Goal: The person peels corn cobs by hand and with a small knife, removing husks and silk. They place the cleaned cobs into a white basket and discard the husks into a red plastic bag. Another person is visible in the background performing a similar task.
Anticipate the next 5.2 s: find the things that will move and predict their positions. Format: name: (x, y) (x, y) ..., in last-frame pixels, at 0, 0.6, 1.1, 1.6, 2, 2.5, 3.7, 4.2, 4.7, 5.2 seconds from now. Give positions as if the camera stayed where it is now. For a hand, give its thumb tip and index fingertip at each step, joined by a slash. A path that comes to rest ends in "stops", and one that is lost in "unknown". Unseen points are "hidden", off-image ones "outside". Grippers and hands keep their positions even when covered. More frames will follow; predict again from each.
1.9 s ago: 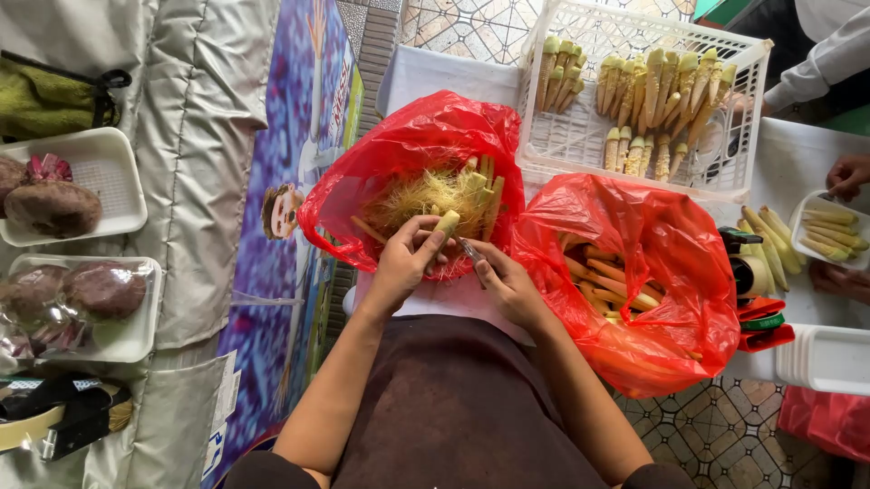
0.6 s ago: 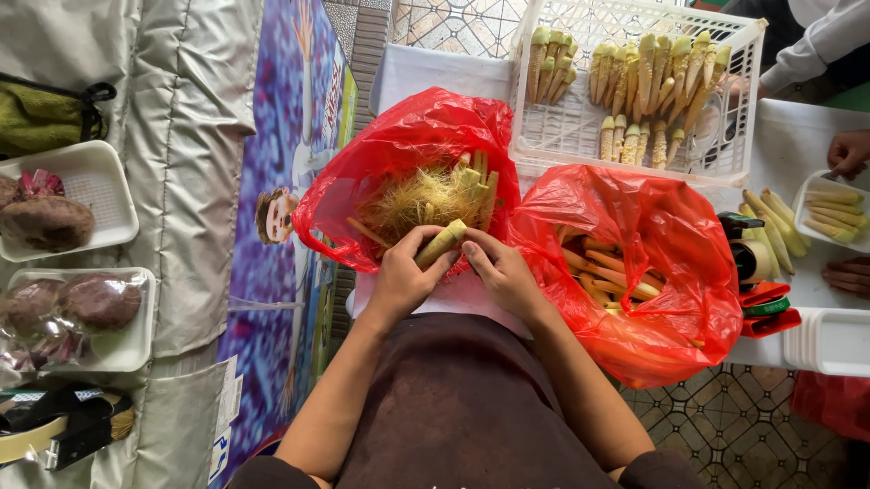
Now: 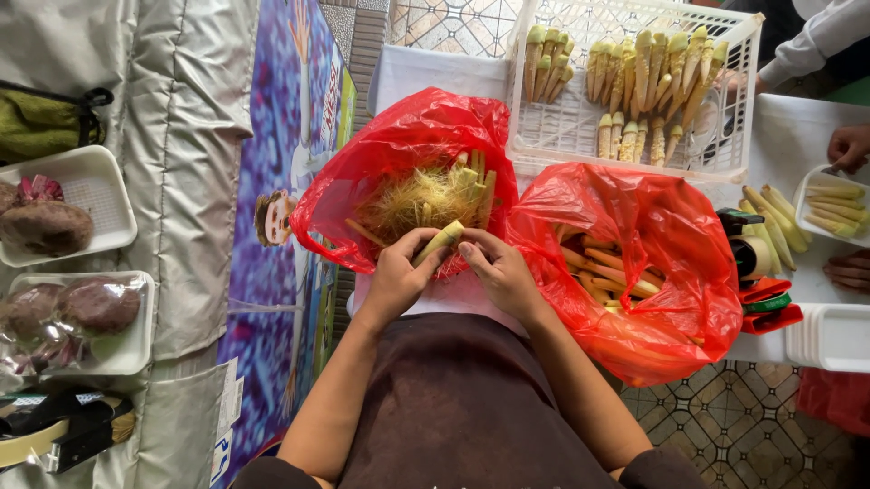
baby corn cob: (438, 243) (442, 241) (440, 239) (435, 232) (431, 234) (427, 234) (434, 229) (427, 234) (429, 241) (374, 215)
left hand: (447, 251)/(448, 235) (443, 254)/(440, 235) (443, 254)/(439, 232) (431, 248)/(428, 224) (433, 249)/(431, 226) (428, 251)/(431, 229) (422, 252)/(428, 222) (427, 246)/(432, 231) (428, 241)/(436, 240) (361, 210)/(373, 195)
right hand: (463, 241)/(452, 230) (466, 239)/(456, 226) (462, 241)/(452, 225) (455, 235)/(446, 220) (452, 235)/(443, 218) (449, 234)/(441, 220) (449, 234)/(443, 223) (448, 240)/(440, 232) (450, 250)/(441, 240) (473, 261)/(467, 223)

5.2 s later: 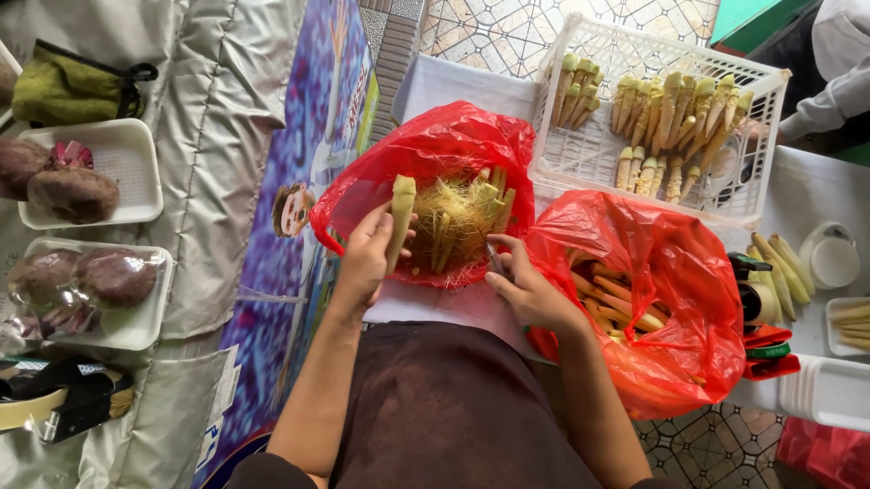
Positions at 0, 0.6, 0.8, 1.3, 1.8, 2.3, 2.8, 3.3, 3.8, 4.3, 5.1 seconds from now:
baby corn cob: (400, 220) (449, 228) (449, 229) (452, 229) (453, 230) (449, 229) (442, 230) (439, 227) (434, 223) (419, 201) (430, 201)
small knife with green handle: (495, 259) (478, 247) (477, 248) (479, 250) (476, 247) (469, 241) (458, 228) (451, 227) (446, 235) (443, 222) (437, 199)
left hand: (388, 214)/(400, 200) (448, 223)/(445, 209) (449, 222)/(445, 208) (455, 226)/(454, 208) (455, 226)/(453, 209) (448, 222)/(447, 208) (443, 224)/(440, 208) (436, 226)/(431, 208) (429, 225)/(425, 207) (413, 197)/(414, 182) (424, 200)/(424, 183)
right hand: (491, 278)/(489, 239) (481, 267)/(478, 222) (481, 266)/(477, 220) (481, 269)/(478, 225) (479, 268)/(473, 224) (476, 267)/(466, 224) (471, 269)/(460, 227) (469, 272)/(454, 229) (469, 283)/(448, 239) (470, 304)/(446, 261) (459, 244)/(441, 203)

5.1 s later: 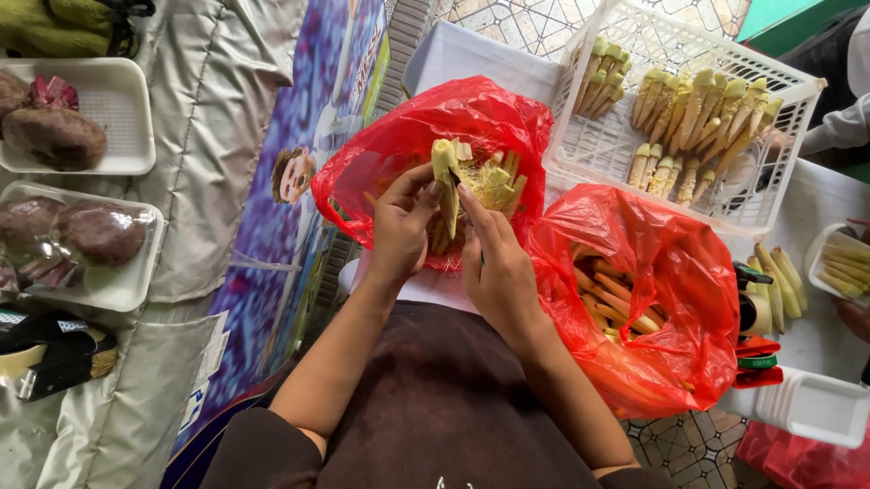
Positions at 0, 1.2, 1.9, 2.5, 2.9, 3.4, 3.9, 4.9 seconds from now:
baby corn cob: (446, 183) (454, 195) (459, 194) (457, 190) (452, 187) (428, 167) (444, 175) (450, 186)
small knife with green handle: (457, 183) (487, 182) (499, 180) (494, 180) (510, 177) (498, 190) (485, 210) (485, 195)
pale green corn husk: hidden hidden hidden hidden (493, 203) (470, 209) (498, 201) (498, 201)
left hand: (439, 182)/(441, 163) (448, 190)/(446, 178) (456, 205)/(454, 179) (457, 191)/(451, 174) (451, 187)/(459, 181) (423, 171)/(432, 162) (441, 172)/(439, 164) (462, 193)/(453, 176)
right hand: (474, 233)/(461, 188) (462, 183)/(470, 186) (475, 175)/(477, 185) (461, 188)/(471, 181) (479, 171)/(485, 180) (476, 190)/(482, 200) (457, 214)/(464, 197) (463, 194)/(465, 198)

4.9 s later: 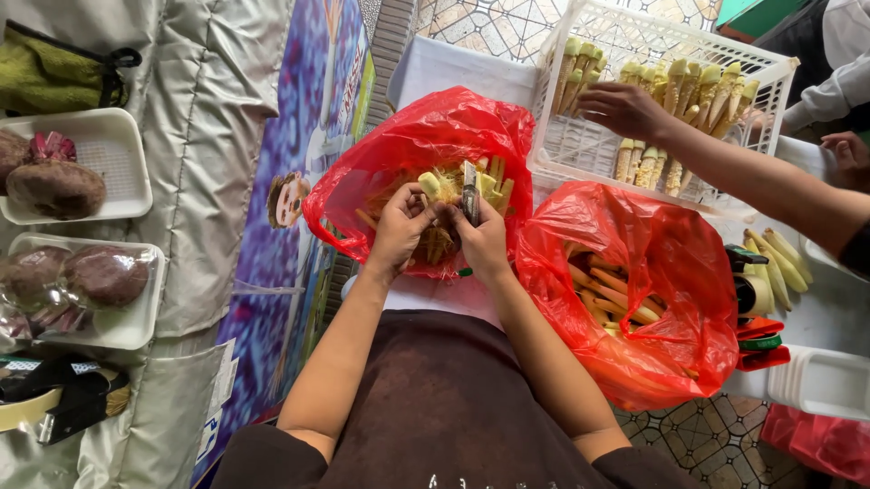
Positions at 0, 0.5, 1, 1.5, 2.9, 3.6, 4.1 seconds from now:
baby corn cob: (435, 197) (414, 192) (457, 203) (489, 174) (490, 201) (485, 196) (494, 194)
small knife with green handle: (470, 202) (475, 204) (488, 190) (531, 176) (530, 195) stops
left hand: (447, 203)/(438, 187) (424, 191)/(409, 181) (454, 210)/(451, 193) (425, 227)/(406, 181) (454, 218)/(460, 211) (448, 213)/(449, 210) (428, 201)/(432, 195)
right hand: (449, 204)/(451, 207) (452, 215)/(463, 187) (453, 192)/(465, 185) (495, 177)/(512, 164) (500, 198)/(505, 185) (506, 187)/(507, 188) (505, 188)/(513, 187)

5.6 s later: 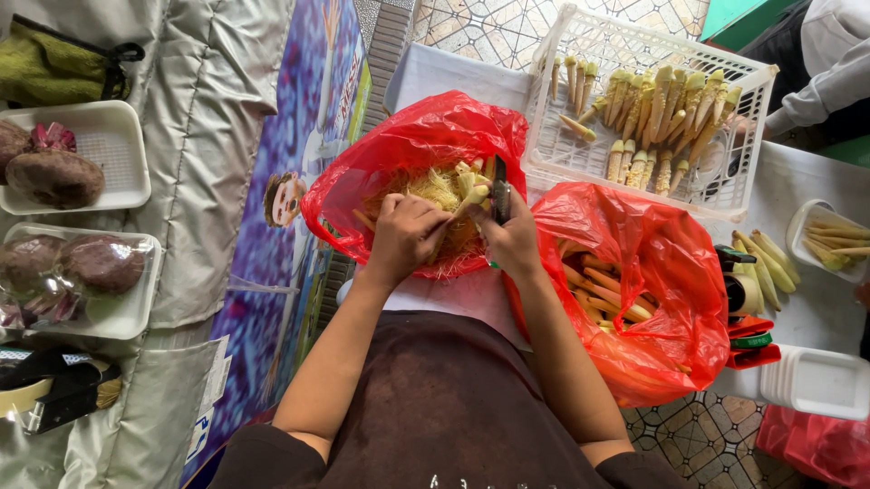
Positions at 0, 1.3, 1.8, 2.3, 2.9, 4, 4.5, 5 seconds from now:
baby corn cob: (464, 206) (465, 198) (449, 193) (437, 189) (446, 198) (445, 197) (447, 188) (476, 177)
small knife with green handle: (500, 200) (496, 192) (480, 196) (494, 196) (480, 203) (475, 202) (476, 200) (515, 174)
left hand: (452, 221)/(452, 218) (415, 202)/(413, 197) (449, 216)/(447, 207) (440, 210)/(439, 202) (450, 220)/(452, 209) (446, 217)/(451, 208) (436, 212)/(440, 187) (422, 228)/(418, 218)
right hand: (468, 206)/(478, 189) (467, 201)/(475, 183) (455, 200)/(461, 190) (471, 201)/(474, 191) (457, 210)/(458, 207) (452, 212)/(454, 197) (463, 210)/(463, 186) (475, 172)/(488, 164)

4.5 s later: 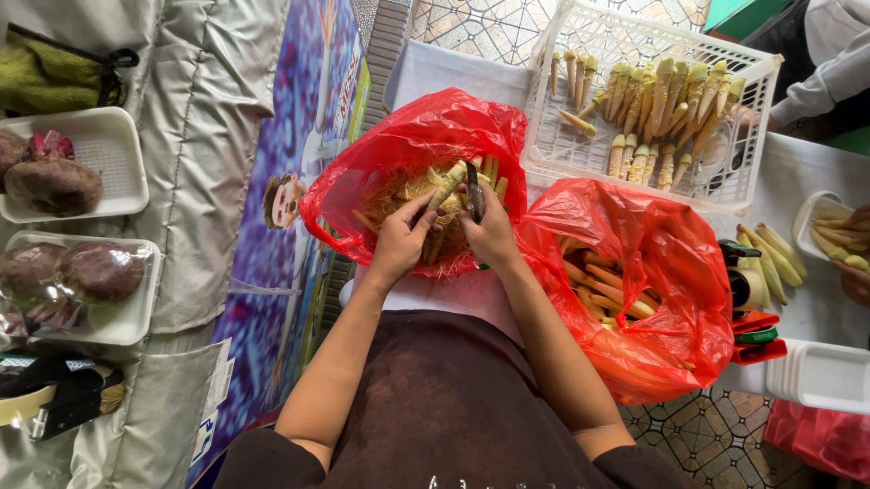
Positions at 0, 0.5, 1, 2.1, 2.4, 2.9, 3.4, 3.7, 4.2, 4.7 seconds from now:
baby corn cob: (444, 189) (473, 178) (485, 186) (495, 187) (477, 193) (442, 193) (456, 203) (448, 200) (449, 205) (438, 193)
small knife with green handle: (474, 200) (512, 173) (526, 178) (521, 213) (503, 230) (503, 223) (498, 189) (493, 193) (489, 182) (484, 202)
left hand: (434, 213)/(437, 187) (421, 229)/(417, 218) (436, 232)/(431, 225) (408, 203)/(415, 198) (445, 208)/(447, 188) (447, 202)/(456, 193) (450, 223)/(449, 209) (445, 212)/(451, 199) (448, 215)/(449, 200) (436, 201)/(433, 187)
right hand: (462, 210)/(460, 186) (472, 173)/(485, 164) (489, 182)/(498, 169) (526, 177)/(511, 181) (505, 190)/(490, 200) (480, 210)/(481, 214) (464, 192)/(468, 188) (469, 197)/(471, 196) (460, 182)/(464, 182) (465, 213)/(466, 200)

